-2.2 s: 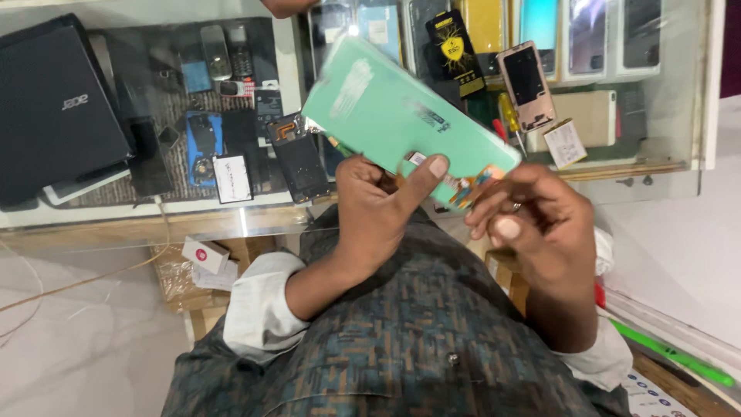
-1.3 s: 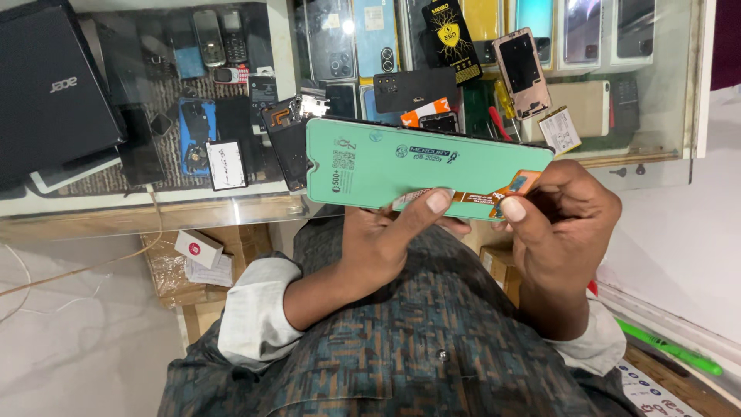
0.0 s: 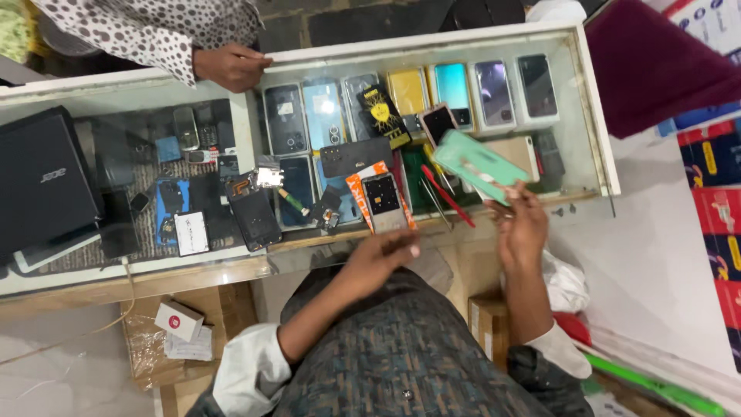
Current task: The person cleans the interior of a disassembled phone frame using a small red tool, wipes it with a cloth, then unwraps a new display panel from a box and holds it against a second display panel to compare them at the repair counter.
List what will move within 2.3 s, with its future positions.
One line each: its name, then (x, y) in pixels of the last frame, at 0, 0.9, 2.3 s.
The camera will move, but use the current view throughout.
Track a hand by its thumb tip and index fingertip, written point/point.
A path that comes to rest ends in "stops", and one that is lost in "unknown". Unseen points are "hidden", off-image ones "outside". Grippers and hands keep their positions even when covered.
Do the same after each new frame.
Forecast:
green-backed display panel: (480, 167) (546, 178) hidden
left hand: (417, 250)/(419, 234) (440, 319)/(437, 320) outside
right hand: (513, 187)/(511, 180) (574, 225)/(574, 225) outside

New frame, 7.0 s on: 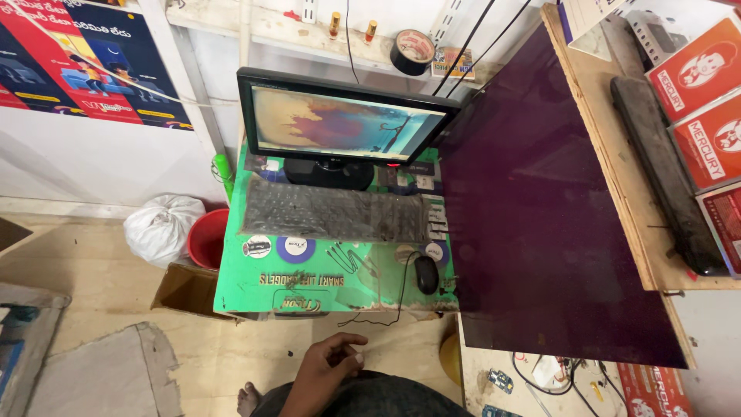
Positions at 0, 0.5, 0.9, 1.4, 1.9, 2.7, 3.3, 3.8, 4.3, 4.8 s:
red and white cardboard box: hidden hidden hidden (282, 335) (245, 381) (194, 393) (229, 389) (222, 400) (257, 370) (285, 300)
blue and orange screen sleeve: hidden hidden hidden hidden (254, 372) (185, 406) outside outside outside (398, 308)
left hand: (359, 361)/(365, 345) (355, 353)/(362, 336) (375, 341)/(390, 267) (214, 335)/(251, 297) (178, 375)/(214, 347) outside/(151, 374) outside/(170, 363) outside/(156, 360) (159, 396)/(204, 356) (217, 326)/(237, 299)

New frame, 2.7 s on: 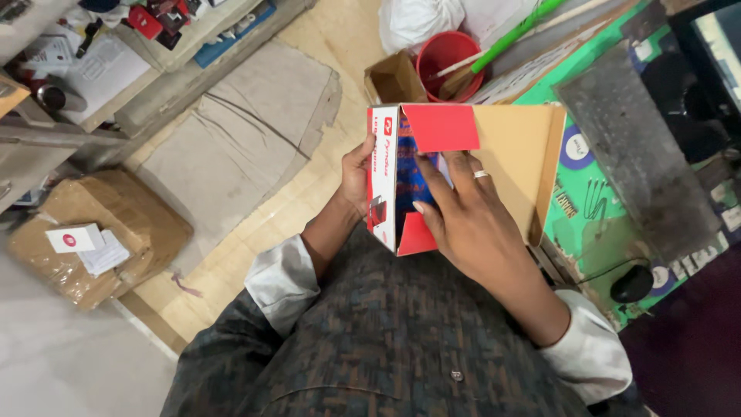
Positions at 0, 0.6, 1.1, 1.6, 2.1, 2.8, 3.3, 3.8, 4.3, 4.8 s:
red and white cardboard box: (426, 178) (435, 198) (441, 205) (450, 205) (509, 178) (572, 173) (588, 168) (588, 168) hidden hidden
blue and orange screen sleeve: (412, 180) (444, 194) (461, 245) (542, 276) (625, 293) (589, 272) (471, 219) (240, 174) (129, 97) outside
left hand: (369, 136)/(411, 133) (388, 154)/(434, 141) (393, 152)/(448, 133) (402, 154)/(441, 158) (471, 147)/(492, 140) (541, 169)/(519, 139) (438, 194)/(484, 234) (211, 184)/(288, 175) (85, 88)/(180, 81) outside
right hand: (418, 208)/(423, 157) (440, 206)/(454, 165) (463, 259)/(503, 217) (565, 286)/(595, 261) (672, 283)/(667, 251) (626, 255)/(614, 231) (506, 213)/(515, 190) (284, 102)/(276, 111) (164, 26)/(146, 30) outside

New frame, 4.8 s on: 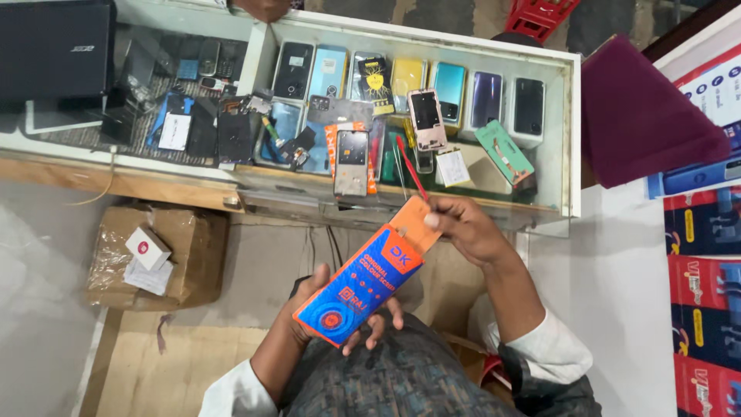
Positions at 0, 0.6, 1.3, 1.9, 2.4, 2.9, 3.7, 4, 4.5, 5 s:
blue and orange screen sleeve: (358, 286) (323, 186) (286, 146) (294, 127) (340, 161) (362, 176) (354, 173) (353, 171) (355, 178) (353, 179)
orange-backed display panel: (415, 225) (431, 126) (402, 101) (399, 104) (387, 101) (374, 106) (343, 105) (343, 104) (341, 107) (335, 110)
left hand: (317, 264)/(398, 287) (283, 144)/(363, 197) (275, 145)/(304, 145) (290, 134)/(289, 115) (337, 143)/(351, 142) (355, 161)/(364, 157) (349, 143)/(362, 153) (349, 144)/(363, 148) (349, 154)/(361, 158) (344, 157)/(357, 157)
right hand: (430, 219)/(421, 219) (459, 100)/(457, 85) (432, 71)/(428, 61) (424, 76)/(418, 71) (416, 82)/(412, 77) (390, 78)/(394, 65) (344, 94)/(350, 53) (349, 93)/(353, 53) (346, 90)/(349, 52) (346, 96)/(351, 54)

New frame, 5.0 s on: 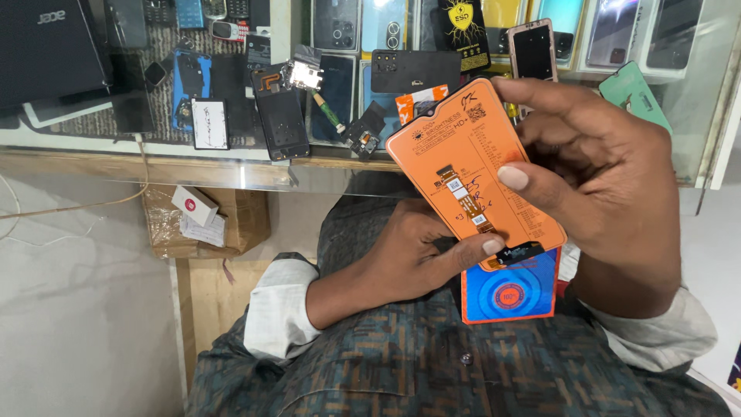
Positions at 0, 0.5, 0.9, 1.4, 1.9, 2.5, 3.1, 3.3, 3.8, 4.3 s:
green-backed display panel: (634, 98) (634, 98) (634, 98) (634, 98) (634, 98) (685, 89) (719, 107) outside hidden outside
blue and orange screen sleeve: (508, 280) (505, 269) (504, 268) (488, 194) (378, 158) (437, 180) (506, 177) (531, 181) (600, 241) (613, 250)
orange-backed display panel: (476, 174) (457, 169) (455, 167) (422, 146) (295, 132) (363, 138) (448, 125) (497, 125) (604, 149) (622, 157)
left hand: (492, 246)/(502, 232) (489, 239)/(493, 226) (485, 238)/(492, 225) (448, 216)/(455, 206) (336, 177)/(341, 178) (400, 192)/(402, 193) (474, 177)/(476, 179) (510, 174)/(508, 179) (605, 204)/(598, 203) (625, 214)/(607, 214)
right hand: (505, 169)/(511, 86) (506, 187)/(508, 104) (514, 188)/(517, 107) (607, 145)/(625, 90) (573, 169)/(589, 151) (623, 133)/(670, 98) (604, 136)/(609, 122) (629, 136)/(634, 108) (684, 201)/(721, 142) (708, 194)/(739, 147)

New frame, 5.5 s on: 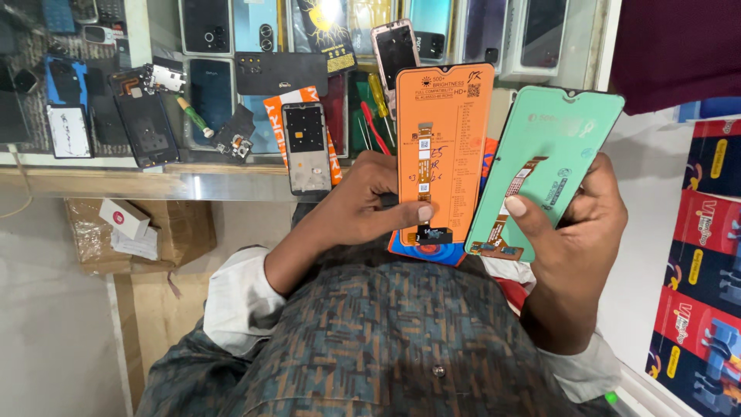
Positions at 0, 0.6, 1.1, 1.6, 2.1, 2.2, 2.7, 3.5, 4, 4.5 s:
green-backed display panel: (542, 173) (455, 143) (349, 130) (315, 149) (301, 158) (299, 159) (293, 162) (293, 163) (303, 154) (313, 154)
blue and orange screen sleeve: (428, 249) (369, 238) (294, 241) (265, 253) (254, 260) (251, 261) (246, 265) (245, 264) (251, 260) (254, 255)
orange-backed display panel: (441, 154) (376, 135) (291, 133) (263, 148) (253, 155) (250, 156) (243, 159) (240, 160) (243, 152) (241, 146)
left hand: (430, 211)/(420, 213) (364, 193)/(367, 198) (283, 196)/(296, 195) (252, 210)/(264, 214) (239, 219)/(252, 222) (235, 221)/(249, 223) (227, 223)/(250, 222) (224, 222)/(251, 220) (228, 215)/(253, 217) (232, 208)/(254, 214)
right hand: (513, 192)/(547, 159) (449, 164)/(477, 126) (384, 148)/(394, 123) (356, 162)/(369, 128) (345, 171)/(358, 136) (344, 172)/(356, 134) (339, 173)/(350, 137) (341, 174)/(348, 141) (350, 169)/(361, 134) (358, 172)/(368, 134)

